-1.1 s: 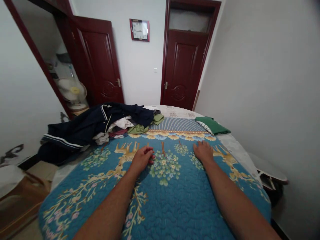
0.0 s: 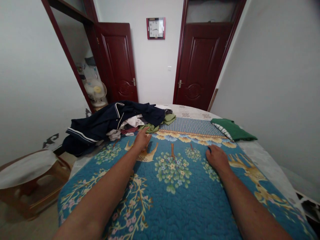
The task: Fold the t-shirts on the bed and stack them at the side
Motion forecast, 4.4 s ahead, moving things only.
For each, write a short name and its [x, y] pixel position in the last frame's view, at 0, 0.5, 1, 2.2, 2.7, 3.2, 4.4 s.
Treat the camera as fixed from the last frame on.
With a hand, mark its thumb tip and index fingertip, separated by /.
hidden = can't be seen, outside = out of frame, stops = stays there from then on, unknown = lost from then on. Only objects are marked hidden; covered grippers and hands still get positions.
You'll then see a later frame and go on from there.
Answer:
light olive green t-shirt: [151, 128] [163, 124] [179, 144] [206, 141] [214, 150] [223, 160] [185, 170]
right hand: [208, 151]/[208, 147] [209, 150]/[208, 147] [202, 146]/[200, 140] [241, 126]/[239, 124] unknown

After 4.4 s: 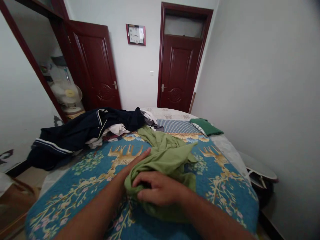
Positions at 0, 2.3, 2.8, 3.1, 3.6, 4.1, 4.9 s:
light olive green t-shirt: [165, 163] [159, 163] [147, 165] [149, 164] [144, 166] [146, 163] [148, 162]

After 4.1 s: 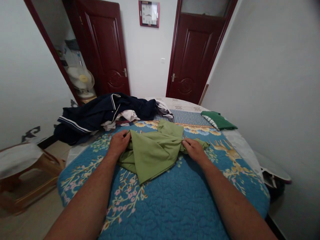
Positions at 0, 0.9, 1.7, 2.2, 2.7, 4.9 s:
light olive green t-shirt: [156, 148] [159, 147] [168, 141] [172, 138] [167, 138] [168, 138]
left hand: [131, 132]/[129, 139] [138, 132]/[140, 132] [148, 152]/[150, 146] [139, 131]/[142, 129] [126, 129]/[124, 132] [138, 141]/[129, 125]
right hand: [183, 142]/[179, 144] [167, 159]/[165, 145] [204, 132]/[203, 132] [220, 133]/[221, 134] [217, 131]/[218, 129] unknown

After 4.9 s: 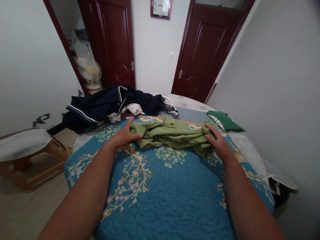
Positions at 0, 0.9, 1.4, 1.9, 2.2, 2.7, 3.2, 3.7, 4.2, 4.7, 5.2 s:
light olive green t-shirt: [173, 134] [171, 134] [170, 134] [174, 136] [174, 134] [171, 135] [168, 134] [169, 137] [174, 141] [173, 140] [172, 142]
left hand: [142, 134]/[134, 118] [142, 126]/[136, 114] [131, 125]/[128, 114] [135, 130]/[133, 126] [127, 118]/[126, 118] [133, 132]/[131, 127] [118, 123]/[112, 116] [116, 134]/[114, 127] [122, 141]/[125, 137] [119, 138]/[119, 132] [128, 141]/[129, 137]

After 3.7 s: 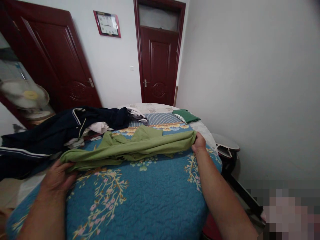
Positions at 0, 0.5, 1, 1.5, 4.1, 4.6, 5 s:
light olive green t-shirt: [138, 145] [143, 147] [141, 146] [142, 149] [134, 147] [117, 37] [121, 125]
left hand: [78, 162]/[74, 155] [88, 167]/[92, 161] [83, 165]/[82, 159] [94, 164]/[97, 159] [71, 102]/[66, 109] unknown

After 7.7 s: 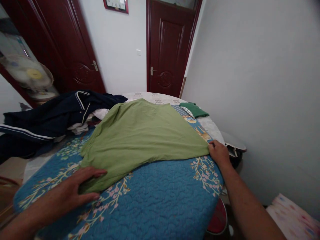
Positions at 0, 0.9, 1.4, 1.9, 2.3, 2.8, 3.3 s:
right hand: [211, 145]/[209, 144] [215, 151]/[212, 150] [143, 141]/[142, 131] [142, 133]/[146, 126] [173, 122]/[175, 118] [182, 121]/[181, 119] [161, 142]/[163, 133]

